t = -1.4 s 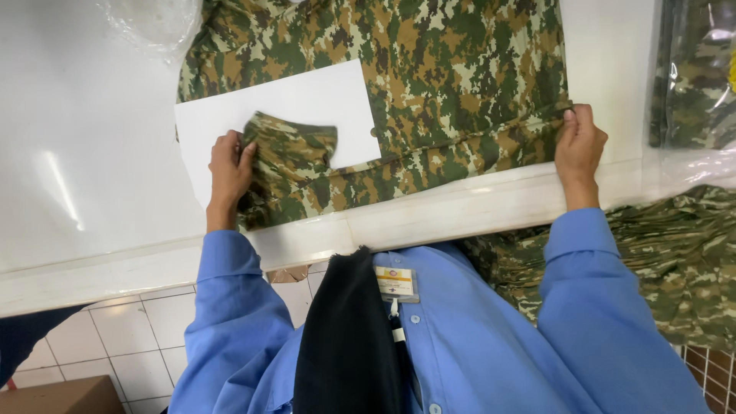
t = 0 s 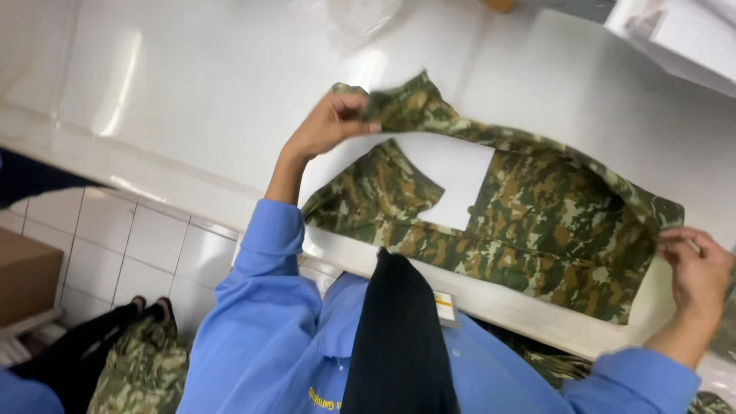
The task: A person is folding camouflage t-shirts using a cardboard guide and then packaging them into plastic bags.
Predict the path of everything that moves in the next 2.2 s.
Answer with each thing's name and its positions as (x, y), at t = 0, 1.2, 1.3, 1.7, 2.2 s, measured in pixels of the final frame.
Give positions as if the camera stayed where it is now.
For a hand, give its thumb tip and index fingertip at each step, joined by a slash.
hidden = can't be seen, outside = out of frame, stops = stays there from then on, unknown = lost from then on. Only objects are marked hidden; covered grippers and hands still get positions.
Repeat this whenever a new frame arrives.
camouflage t-shirt: (506, 213) (463, 195) (469, 192) (424, 189) (462, 188)
left hand: (376, 138)/(369, 138) (353, 163)/(353, 166) (355, 165)/(354, 164) (354, 166)/(352, 165) (350, 162)/(349, 162)
right hand: (673, 250)/(665, 238) (357, 191)/(357, 176) (356, 167)/(356, 160) outside (369, 123)/(361, 120)

